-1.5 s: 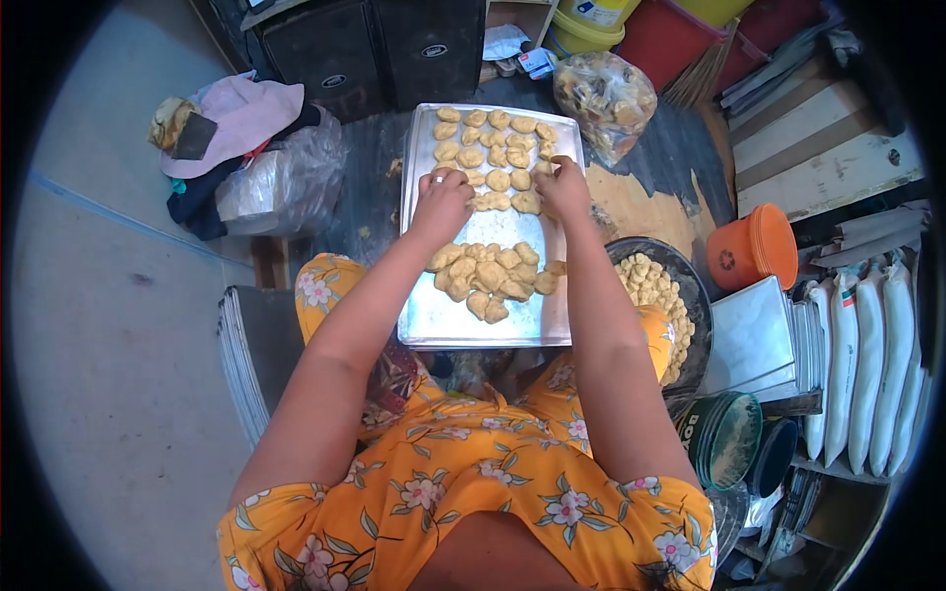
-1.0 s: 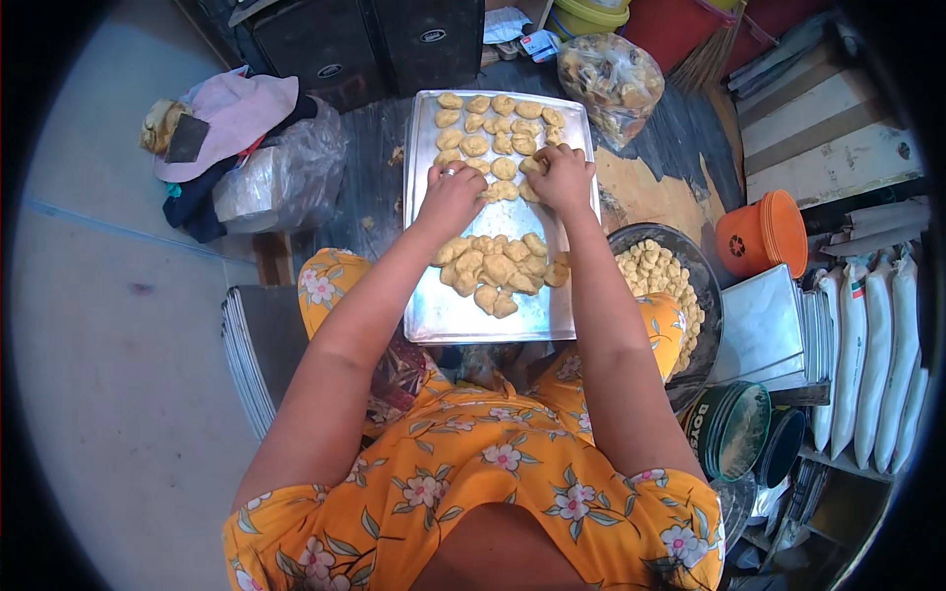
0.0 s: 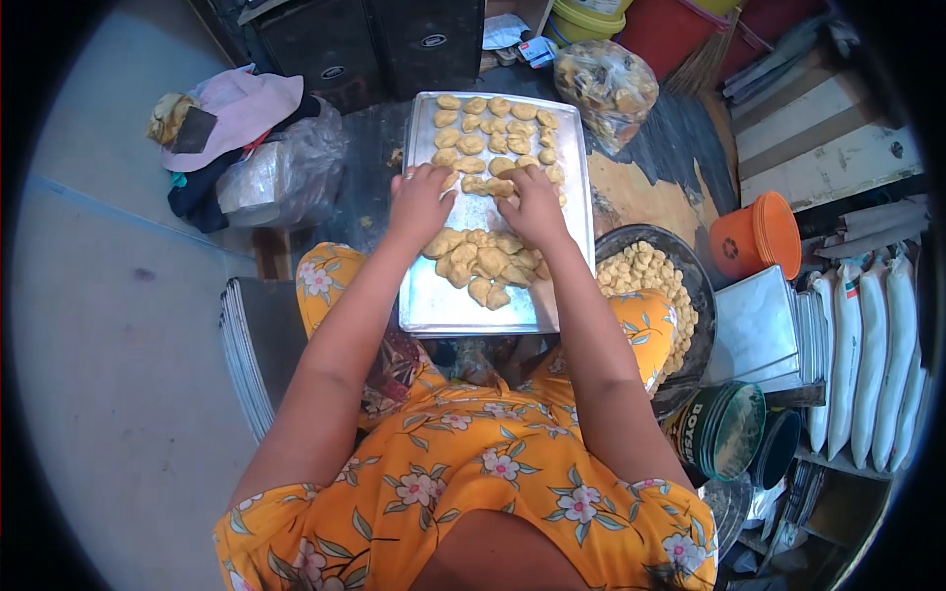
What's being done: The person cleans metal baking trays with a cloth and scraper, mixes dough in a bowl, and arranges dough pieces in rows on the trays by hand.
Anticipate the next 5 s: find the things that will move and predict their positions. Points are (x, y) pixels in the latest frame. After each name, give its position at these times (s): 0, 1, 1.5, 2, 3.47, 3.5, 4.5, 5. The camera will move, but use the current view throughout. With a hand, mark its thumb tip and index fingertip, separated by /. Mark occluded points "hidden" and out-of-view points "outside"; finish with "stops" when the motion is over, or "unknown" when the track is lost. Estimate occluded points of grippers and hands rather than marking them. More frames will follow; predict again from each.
oval dough piece: (440, 244) (440, 244) (440, 244) (439, 200) stops
left hand: (455, 196)/(451, 176) (442, 182)/(449, 166) (447, 184)/(448, 163) (436, 202)/(443, 189) (486, 203)/(493, 201) (488, 202)/(495, 200) (441, 225)/(441, 221) (417, 215)/(419, 203)
right hand: (498, 203)/(501, 180) (474, 203)/(473, 188) (482, 192)/(474, 181) (478, 208)/(477, 194) (510, 226)/(519, 216) (518, 222)/(526, 213) (470, 229)/(472, 213) (447, 254)/(453, 240)

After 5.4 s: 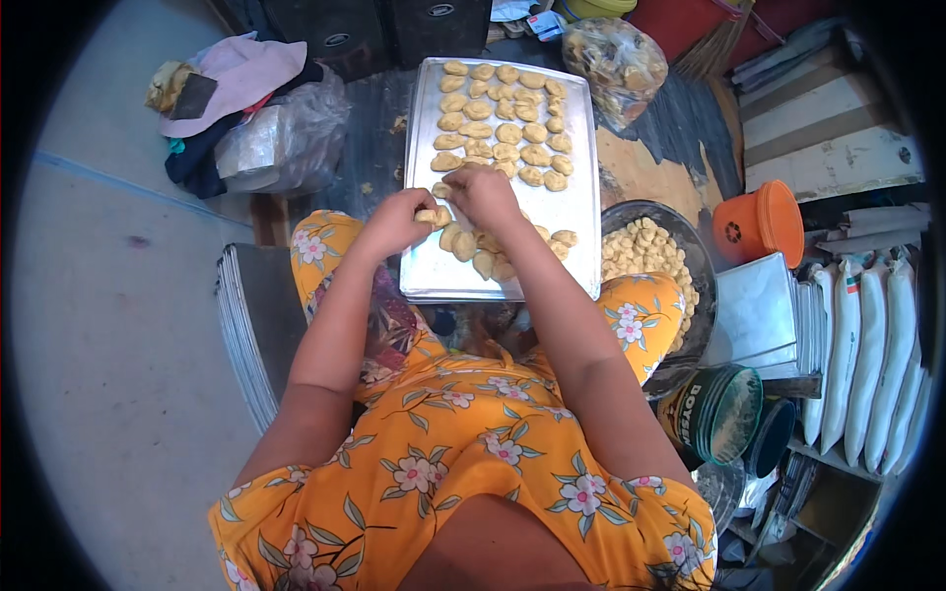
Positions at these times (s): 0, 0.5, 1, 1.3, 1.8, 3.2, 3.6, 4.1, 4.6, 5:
left hand: (433, 228)/(430, 214) (438, 225)/(439, 210) (479, 198)/(478, 183) (497, 196)/(498, 184) (511, 205)/(516, 192) (463, 227)/(470, 210) (491, 229)/(498, 219) (499, 233)/(496, 226) (517, 247)/(520, 242) (503, 247)/(505, 241)
right hand: (449, 191)/(453, 175) (474, 199)/(476, 174) (544, 183)/(553, 169) (522, 207)/(531, 188) (551, 203)/(555, 200) (480, 238)/(490, 221) (502, 234)/(519, 220) (535, 228)/(541, 215) (541, 258)/(546, 242) (566, 230)/(561, 220)

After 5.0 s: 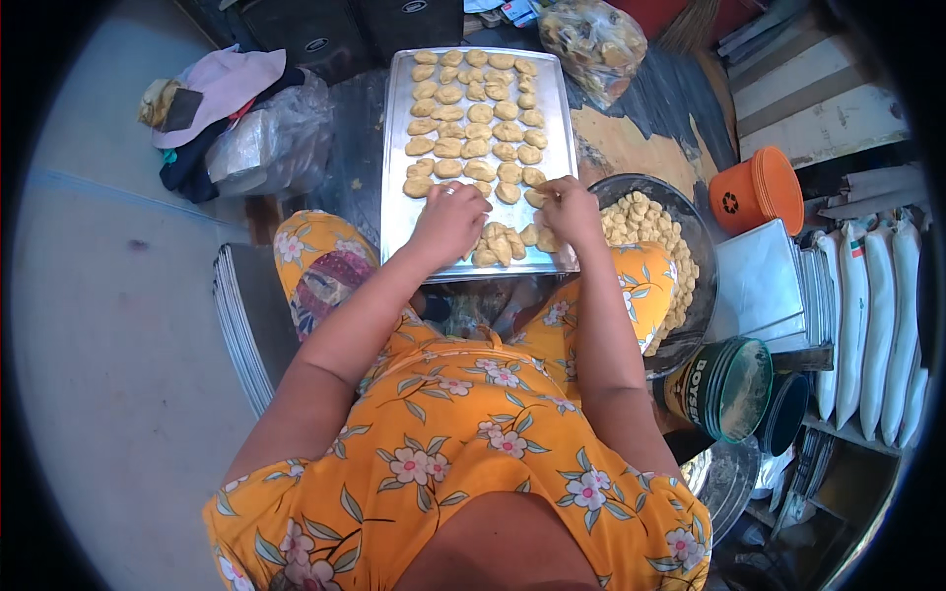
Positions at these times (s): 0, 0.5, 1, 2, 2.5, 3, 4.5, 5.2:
plump dough piece: (545, 238) (545, 238) (545, 238) (564, 210) (554, 220) (541, 218) stops
left hand: (483, 222)/(485, 217) (420, 230)/(417, 219) (446, 230)/(447, 216) (500, 254)/(507, 236) (518, 241)/(521, 222) (474, 270)/(491, 258) (509, 258)/(515, 238) (484, 254)/(494, 233)
right hand: (547, 203)/(542, 194) (460, 261)/(458, 224) (482, 238)/(489, 215) (574, 204)/(579, 191) (554, 227)/(567, 211) (520, 261)/(524, 245) (529, 261)/(539, 227) (554, 239)/(550, 220)

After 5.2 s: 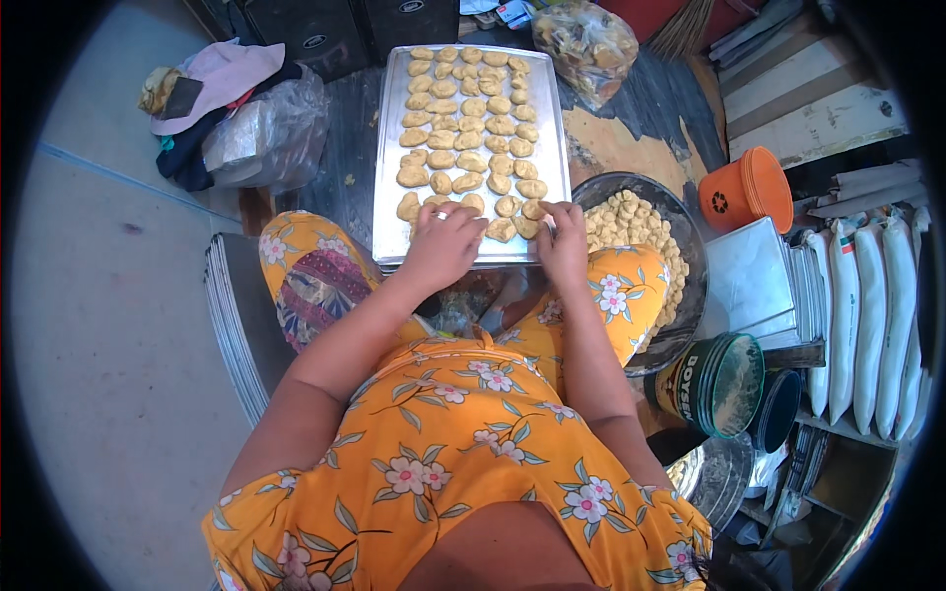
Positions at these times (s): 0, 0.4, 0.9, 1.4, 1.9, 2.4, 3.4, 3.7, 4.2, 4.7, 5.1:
greasy metal baking tray: (250, 300) (250, 300) (250, 300) (250, 300) (250, 300) (250, 327) (270, 331) (257, 319) (264, 305) (404, 250) (641, 205)
left hand: (475, 245)/(485, 224) (427, 235)/(431, 214) (424, 239)/(430, 221) (336, 219)/(331, 201) (267, 320)/(244, 315) (270, 316)/(253, 303) (306, 339)/(301, 347) (261, 325)/(257, 342) (234, 306)/(218, 335) (371, 273)/(316, 285) (417, 237)/(377, 238)
right hand: (544, 231)/(541, 213) (532, 188)/(531, 168) (527, 107)/(533, 94) (386, 171)/(382, 156) (339, 322)/(323, 305) (340, 326)/(321, 303) (340, 325)/(322, 302) (321, 326)/(308, 302) (214, 264)/(232, 239) (439, 211)/(423, 176) (705, 257)/(713, 231)

